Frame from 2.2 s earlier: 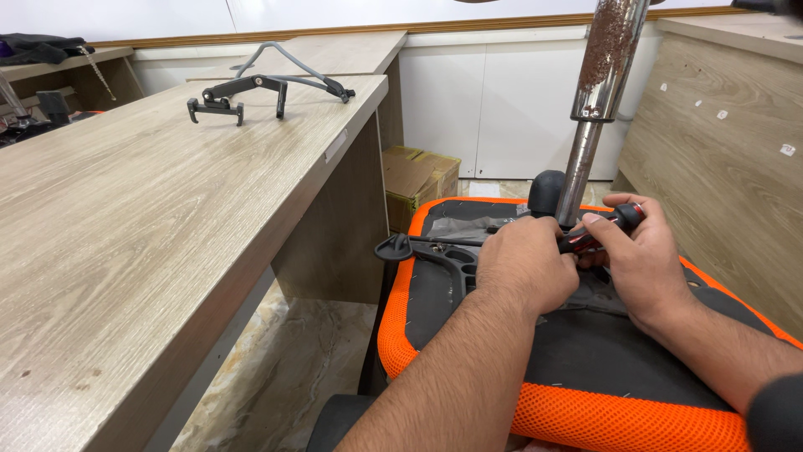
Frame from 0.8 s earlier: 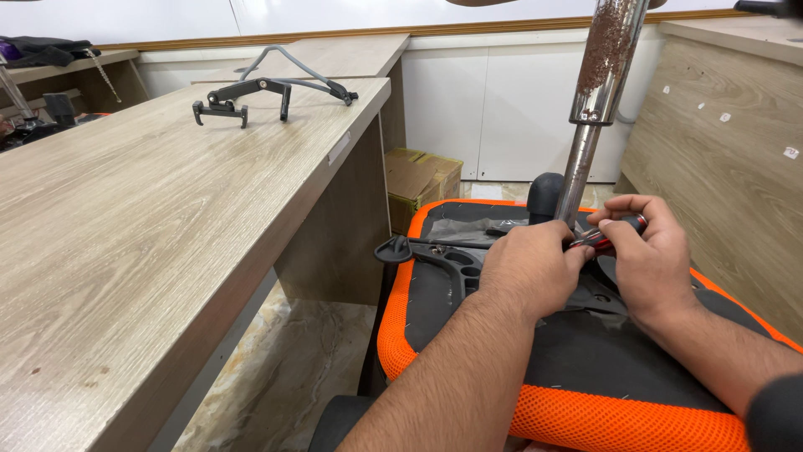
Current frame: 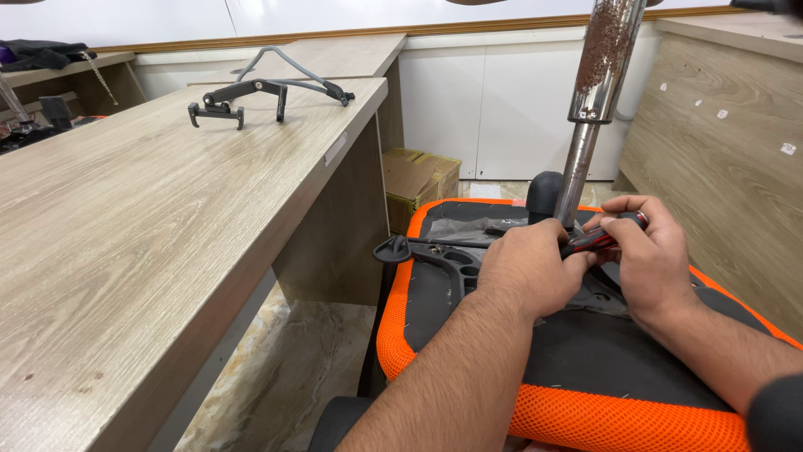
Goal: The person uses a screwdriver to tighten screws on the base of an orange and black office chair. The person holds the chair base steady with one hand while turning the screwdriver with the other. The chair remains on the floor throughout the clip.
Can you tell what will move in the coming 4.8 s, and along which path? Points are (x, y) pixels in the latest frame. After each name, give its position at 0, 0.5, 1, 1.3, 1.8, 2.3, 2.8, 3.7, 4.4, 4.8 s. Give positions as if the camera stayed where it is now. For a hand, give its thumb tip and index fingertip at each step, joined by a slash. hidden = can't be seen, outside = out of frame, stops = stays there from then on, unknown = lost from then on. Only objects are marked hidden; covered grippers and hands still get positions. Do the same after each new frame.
left hand: (594, 263)/(561, 248) (600, 264)/(561, 255) (598, 259)/(557, 249) (597, 267)/(557, 257) (582, 272)/(549, 256) (575, 272)/(554, 251) (575, 270)/(562, 245) (566, 265)/(550, 236) (574, 266)/(555, 238) (574, 269)/(556, 239)
right hand: (612, 216)/(608, 206) (609, 206)/(605, 205) (609, 207)/(610, 204) (605, 219)/(616, 202) (601, 219)/(607, 205) (605, 218)/(607, 207) (612, 219)/(606, 211) (635, 198)/(620, 210) (634, 201)/(624, 215) (633, 202)/(627, 214)

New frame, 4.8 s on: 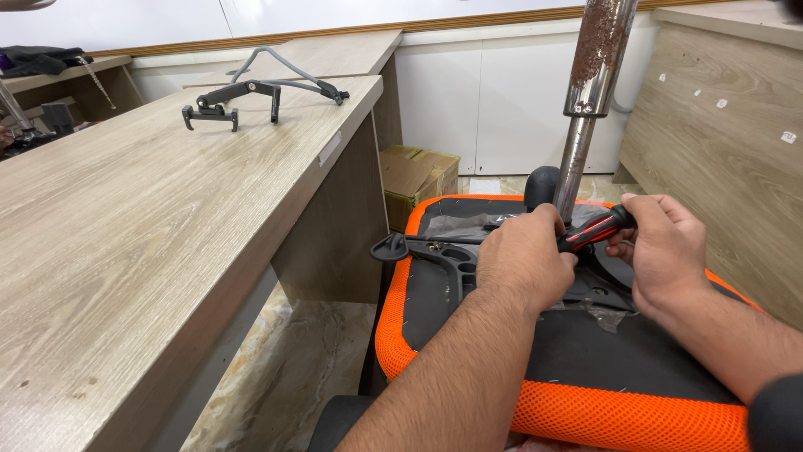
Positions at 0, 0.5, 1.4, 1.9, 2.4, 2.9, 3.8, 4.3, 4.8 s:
left hand: (572, 263)/(554, 233) (573, 266)/(559, 239) (567, 258)/(550, 227) (557, 254)/(547, 225) (556, 263)/(542, 243) (551, 271)/(544, 241) (558, 272)/(548, 245) (566, 274)/(549, 246) (574, 271)/(555, 248)
right hand: (631, 194)/(625, 207) (633, 188)/(627, 209) (598, 193)/(593, 210) (599, 197)/(589, 208) (611, 188)/(594, 217) (616, 200)/(600, 220) (613, 199)/(603, 228) (613, 206)/(601, 229) (603, 204)/(596, 226)

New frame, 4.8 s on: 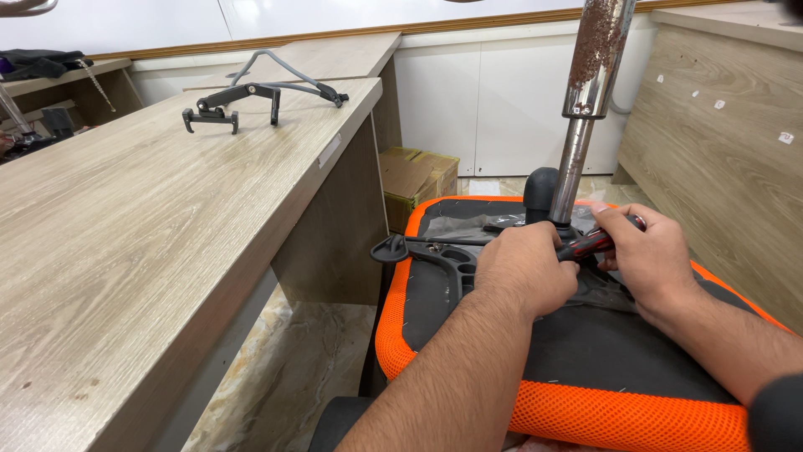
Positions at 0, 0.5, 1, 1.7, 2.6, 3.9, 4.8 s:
left hand: (573, 272)/(554, 249) (573, 273)/(549, 250) (569, 272)/(551, 246) (571, 272)/(551, 243) (579, 266)/(561, 240) (587, 274)/(560, 251) (589, 270)/(560, 264)
right hand: (601, 205)/(594, 227) (600, 203)/(601, 233) (601, 199)/(599, 231) (601, 205)/(601, 229) (608, 196)/(611, 203) (632, 198)/(622, 214) (609, 209)/(614, 218)

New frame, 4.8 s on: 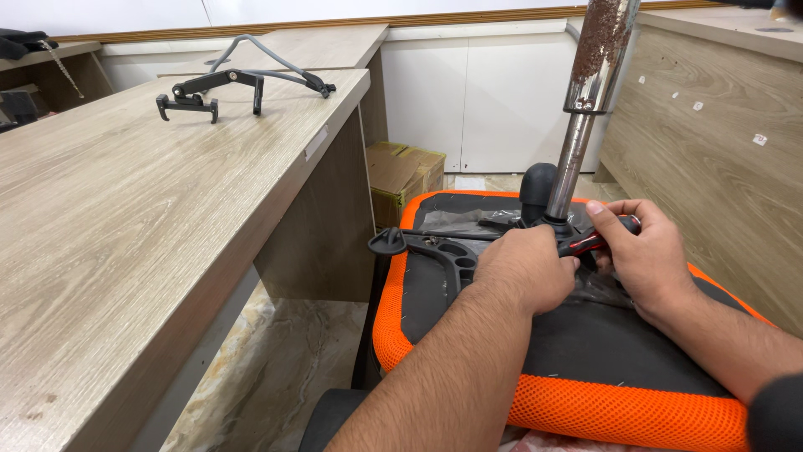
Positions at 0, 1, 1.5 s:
black and red screwdriver: (590, 240) (584, 222) (561, 208)
left hand: (575, 267)/(547, 261) (547, 262)/(536, 236) (536, 231)/(527, 213)
right hand: (594, 207)/(599, 215) (613, 193)/(627, 198) (583, 191)/(593, 183)

